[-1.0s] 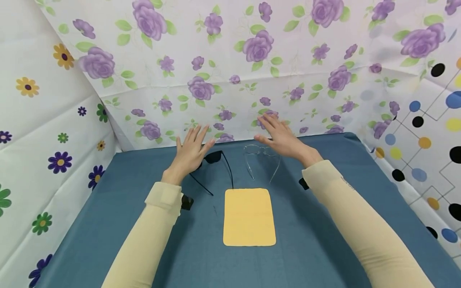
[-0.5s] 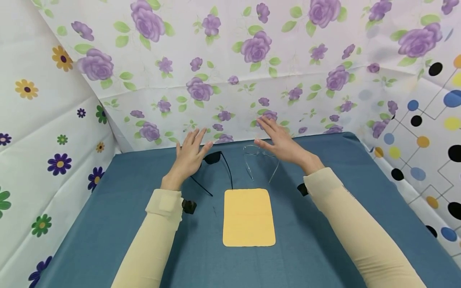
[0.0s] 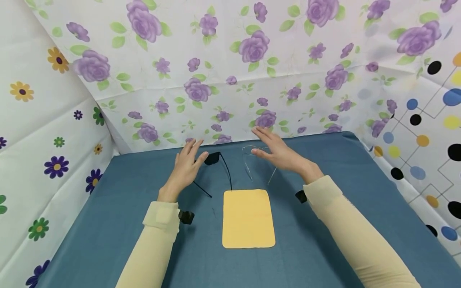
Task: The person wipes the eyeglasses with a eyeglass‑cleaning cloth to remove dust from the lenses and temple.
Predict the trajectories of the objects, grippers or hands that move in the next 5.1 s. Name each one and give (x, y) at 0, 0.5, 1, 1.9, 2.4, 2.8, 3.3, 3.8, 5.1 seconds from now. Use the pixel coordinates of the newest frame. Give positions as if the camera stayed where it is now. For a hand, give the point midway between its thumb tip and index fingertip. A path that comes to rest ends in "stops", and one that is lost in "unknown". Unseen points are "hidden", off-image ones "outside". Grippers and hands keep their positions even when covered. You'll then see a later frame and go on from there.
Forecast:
left hand: (203, 146) (201, 147) (199, 151) (194, 156) (190, 160) (184, 160) (182, 162) (182, 166) (184, 169)
right hand: (249, 141) (246, 150) (241, 166) (236, 185) (233, 193) (235, 200) (240, 210) (241, 213) (245, 211)

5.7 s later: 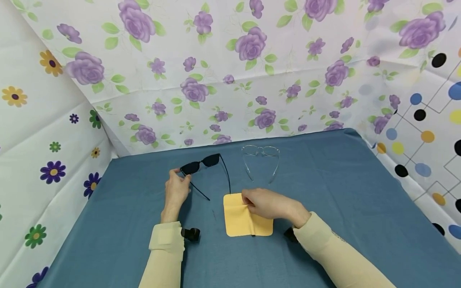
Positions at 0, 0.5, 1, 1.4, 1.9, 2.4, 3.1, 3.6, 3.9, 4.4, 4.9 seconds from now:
black sunglasses: (201, 162) (201, 163) (204, 163) (205, 163) (208, 164) (207, 164) (209, 163) (211, 165) (211, 166) (213, 171) (220, 175)
yellow cleaning cloth: (247, 216) (248, 210) (249, 204) (249, 200) (254, 195) (257, 194) (258, 193) (259, 191) stops
left hand: (183, 170) (181, 169) (181, 168) (183, 165) (185, 163) (184, 162) (189, 157) (194, 153) (196, 152) (198, 154) (202, 156)
right hand: (244, 205) (242, 196) (243, 194) (244, 192) (249, 188) (251, 185) (252, 185) (253, 183) (253, 182) (253, 177) (253, 174)

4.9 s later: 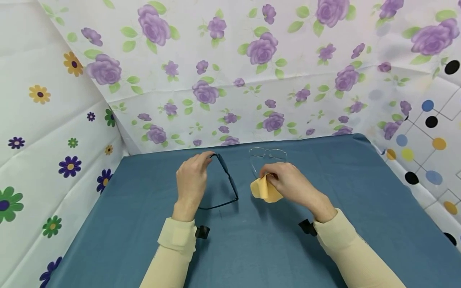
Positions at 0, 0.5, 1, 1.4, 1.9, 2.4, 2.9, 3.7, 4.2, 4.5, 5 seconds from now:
black sunglasses: (228, 175) (231, 177) (232, 178) (234, 176) (238, 178) (234, 183) (239, 185) (246, 185) (249, 183) stops
yellow cleaning cloth: (264, 190) (264, 186) (264, 184) (260, 181) (261, 170) (260, 164) (256, 160) (247, 161) (243, 162) stops
left hand: (211, 156) (212, 156) (215, 157) (216, 155) (219, 157) (220, 159) (225, 160) (229, 160) stops
right hand: (260, 176) (259, 174) (260, 172) (257, 172) (260, 158) (262, 157) (258, 155) (247, 164) (241, 168) stops

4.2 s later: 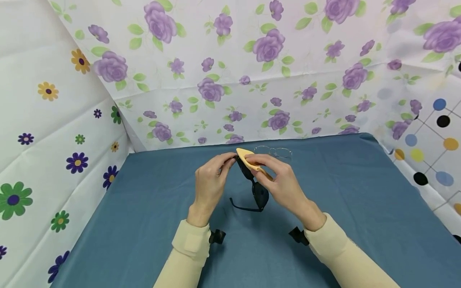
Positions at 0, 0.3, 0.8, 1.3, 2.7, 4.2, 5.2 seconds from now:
black sunglasses: (254, 182) (255, 182) (257, 184) (249, 182) (253, 187) (244, 186) (241, 182)
left hand: (233, 157) (234, 158) (234, 158) (229, 156) (235, 160) (231, 158) (224, 154)
right hand: (246, 166) (245, 167) (245, 166) (244, 172) (244, 171) (254, 157) (241, 174)

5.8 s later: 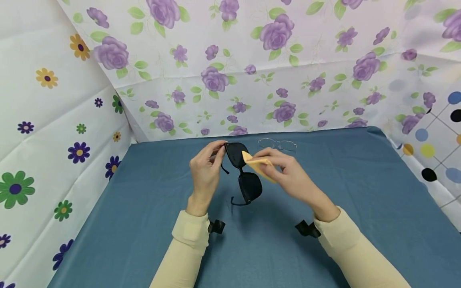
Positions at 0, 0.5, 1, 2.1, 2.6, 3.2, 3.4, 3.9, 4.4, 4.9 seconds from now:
black sunglasses: (241, 170) (245, 177) (247, 175) (242, 170) (242, 167) (244, 173) (242, 172) (241, 166) (235, 159) (233, 160)
yellow cleaning cloth: (256, 165) (265, 149) (253, 152) (247, 167) (259, 163) (246, 166) (251, 170) (268, 159) (243, 169) (241, 176)
left hand: (223, 144) (231, 147) (232, 147) (221, 143) (222, 143) (227, 145) (224, 144) (221, 143) (215, 142) (210, 141)
right hand: (252, 166) (263, 147) (250, 160) (245, 171) (254, 159) (244, 169) (248, 171) (265, 153) (244, 173) (240, 182)

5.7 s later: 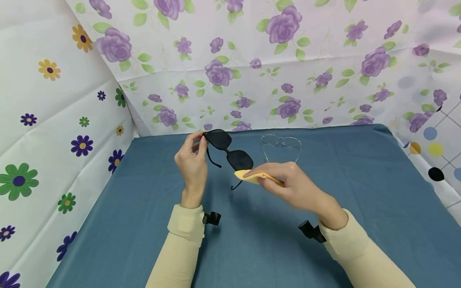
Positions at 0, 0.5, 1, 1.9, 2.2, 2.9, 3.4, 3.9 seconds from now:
black sunglasses: (227, 151) (238, 157) (238, 158) (227, 152) (225, 151) (236, 157) (234, 156) (225, 153)
yellow cleaning cloth: (251, 177) (266, 153) (247, 164) (247, 171) (248, 171) (267, 156) (248, 161) (246, 166)
left hand: (203, 134) (216, 136) (217, 137) (203, 134) (202, 134) (214, 136) (212, 136) (203, 134)
right hand: (250, 176) (263, 151) (247, 169) (248, 177) (250, 176) (266, 150) (250, 169) (249, 174)

